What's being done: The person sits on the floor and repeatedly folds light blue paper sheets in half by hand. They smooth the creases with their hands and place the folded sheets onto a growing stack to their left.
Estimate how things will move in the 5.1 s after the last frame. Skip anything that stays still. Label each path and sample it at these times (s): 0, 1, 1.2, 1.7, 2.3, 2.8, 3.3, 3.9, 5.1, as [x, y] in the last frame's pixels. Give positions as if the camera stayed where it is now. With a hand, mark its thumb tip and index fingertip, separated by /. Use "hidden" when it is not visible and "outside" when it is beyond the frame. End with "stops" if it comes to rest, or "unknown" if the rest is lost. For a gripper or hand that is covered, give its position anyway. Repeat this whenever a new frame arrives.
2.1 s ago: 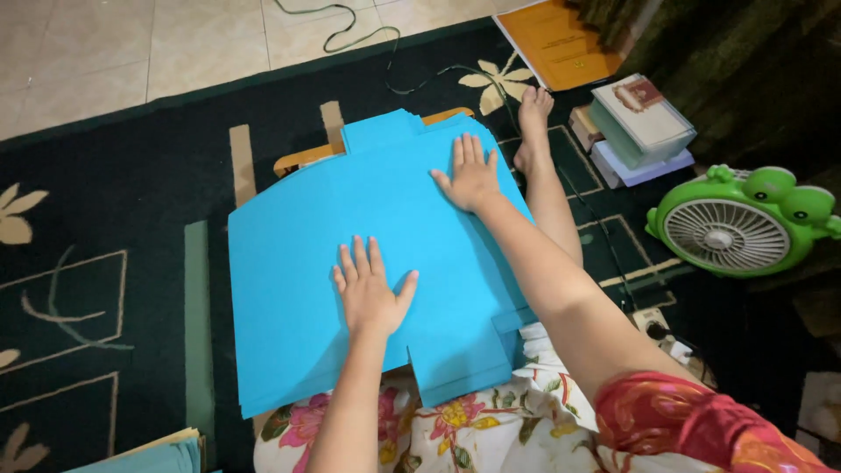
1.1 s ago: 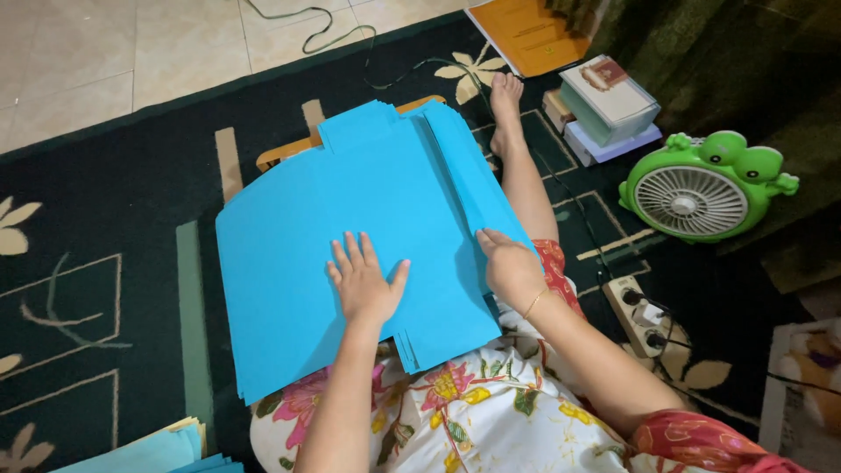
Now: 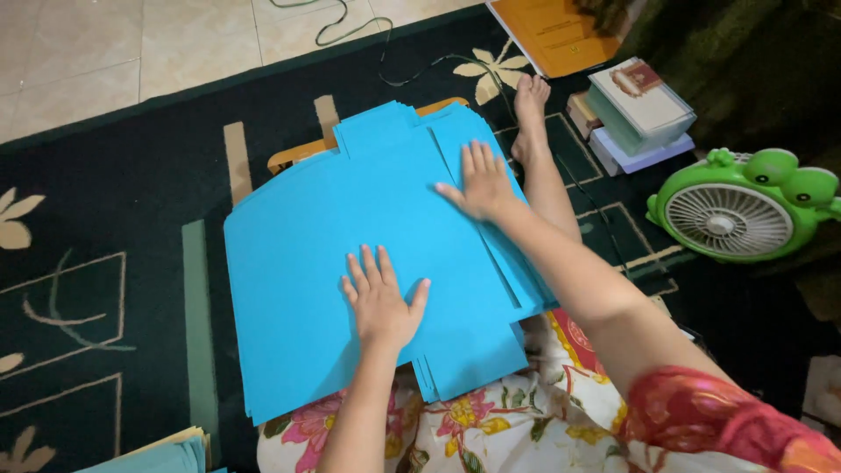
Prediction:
left hand: [426, 282]/[381, 253] [430, 283]/[384, 250] [430, 282]/[385, 251] [429, 284]/[386, 251] [427, 283]/[385, 250] [393, 270]/[385, 249] [410, 279]/[387, 252] stops
right hand: [433, 186]/[464, 149] [535, 340]/[520, 294] [522, 374]/[520, 296] [496, 337]/[508, 290] [491, 316]/[507, 283] [394, 340]/[393, 297] [446, 253]/[453, 204] [436, 119]/[429, 128] [395, 225]/[396, 192]

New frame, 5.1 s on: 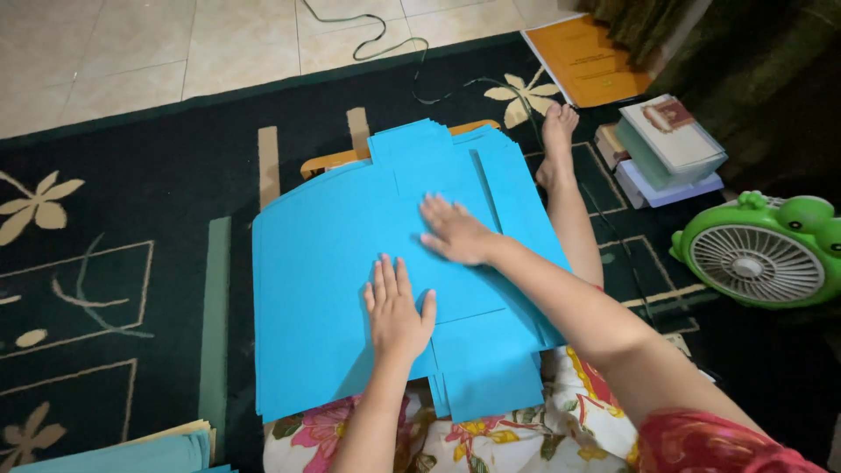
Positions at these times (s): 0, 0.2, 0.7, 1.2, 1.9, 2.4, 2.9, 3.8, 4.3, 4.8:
blue paper folder sheet: [401, 256] [403, 256] [413, 256] [409, 264] [406, 266] [398, 277] [391, 281] [466, 242] [465, 246] [453, 252]
left hand: [431, 292]/[402, 263] [431, 292]/[395, 263] [419, 202]/[383, 175] [380, 343]/[345, 317] [278, 409]/[261, 411] [237, 414]/[225, 408] [219, 404]/[182, 407] [294, 367]/[263, 373] [393, 303]/[355, 278] [453, 290]/[412, 257]
right hand: [419, 239]/[422, 208] [465, 272]/[486, 228] [467, 311]/[503, 251] [471, 309]/[502, 247] [465, 313]/[499, 253] [466, 313]/[501, 254] [468, 314]/[502, 254] [507, 291]/[512, 251] [551, 255]/[548, 231] [447, 255]/[452, 220]

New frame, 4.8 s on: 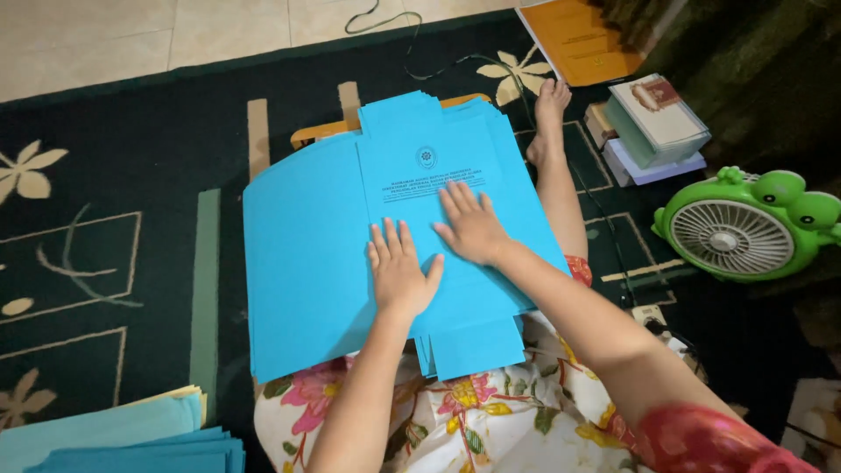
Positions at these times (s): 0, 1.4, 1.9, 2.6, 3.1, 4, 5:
left hand: [441, 259]/[402, 228] [426, 254]/[400, 226] [428, 252]/[401, 224] [425, 253]/[399, 226] [453, 234]/[421, 204] [463, 303]/[465, 265] [470, 320]/[470, 271]
right hand: [436, 227]/[442, 193] [450, 139]/[458, 115] [476, 287]/[480, 249] [455, 141]/[472, 121] [474, 248]/[483, 216] stops

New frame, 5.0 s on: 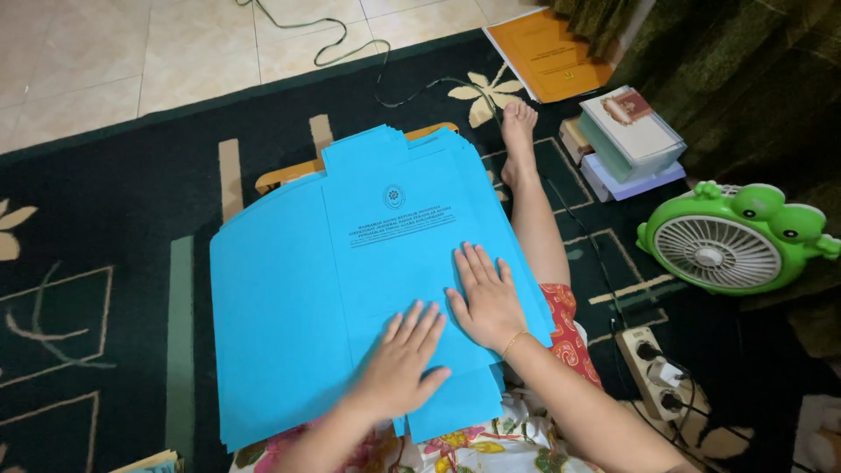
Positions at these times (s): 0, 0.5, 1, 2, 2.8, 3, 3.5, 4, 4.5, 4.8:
blue paper folder sheet: [420, 269] [423, 263] [403, 286] [270, 319] outside outside outside stops
left hand: [447, 373]/[444, 319] [378, 204]/[348, 182] [386, 361]/[362, 330] [216, 380]/[191, 378] outside outside outside [386, 293]/[349, 262] stops
right hand: [448, 290]/[456, 255] [449, 288]/[458, 253] [486, 288]/[484, 274] [393, 373]/[394, 357] [232, 448]/[205, 439] outside [266, 439]/[244, 427] [465, 318]/[479, 274] [417, 174]/[442, 142] [431, 189]/[452, 160]

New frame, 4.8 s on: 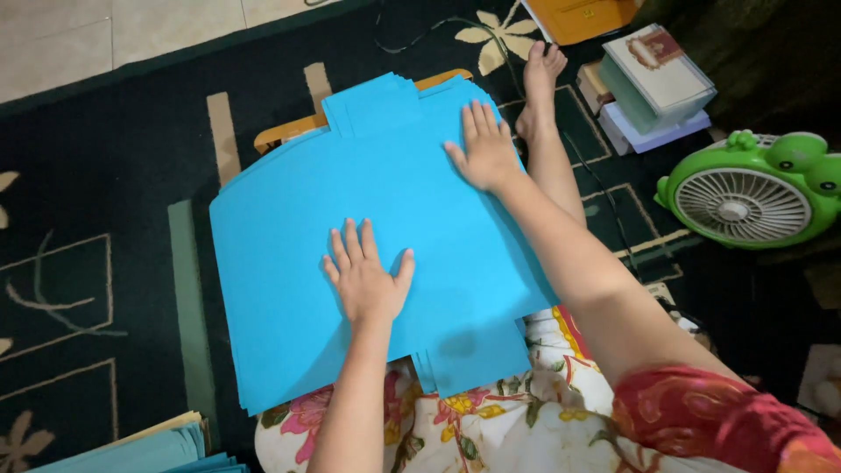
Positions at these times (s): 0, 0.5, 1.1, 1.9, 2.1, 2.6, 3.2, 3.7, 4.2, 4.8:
left hand: [409, 255]/[366, 226] [407, 251]/[364, 223] [410, 256]/[367, 225] [409, 255]/[366, 226] [409, 255]/[365, 226] [407, 255]/[366, 226] [391, 250]/[368, 227] [410, 255]/[370, 232] stops
right hand: [444, 144]/[465, 110] [521, 251]/[557, 225] [431, 179]/[465, 138] [499, 290]/[503, 249] [525, 335]/[517, 286] [492, 311]/[508, 268] [412, 307]/[410, 261] [411, 162]/[438, 109] [416, 136]/[410, 124] [390, 152]/[412, 110]

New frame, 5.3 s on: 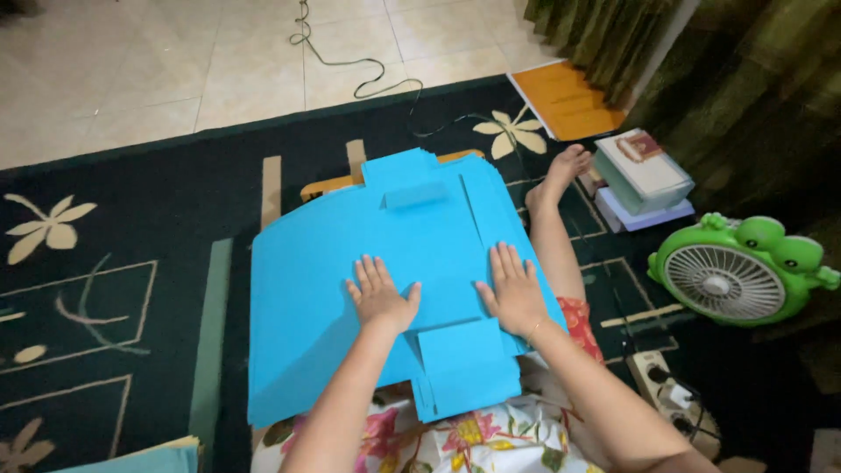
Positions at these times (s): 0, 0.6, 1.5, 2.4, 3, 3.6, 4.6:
blue paper folder sheet: [394, 276] [404, 278] [388, 290] [451, 268] [441, 264] stops
left hand: [418, 287]/[377, 263] [410, 268]/[383, 243] [232, 413]/[198, 412] [455, 312]/[432, 278] [454, 313]/[431, 277] [450, 306]/[426, 276] [436, 302]/[424, 279]
right hand: [478, 284]/[493, 251] [480, 284]/[495, 251] [473, 283]/[488, 251] [548, 247]/[530, 231] [412, 229]/[416, 197] [470, 321]/[478, 284] [470, 275]/[480, 244]

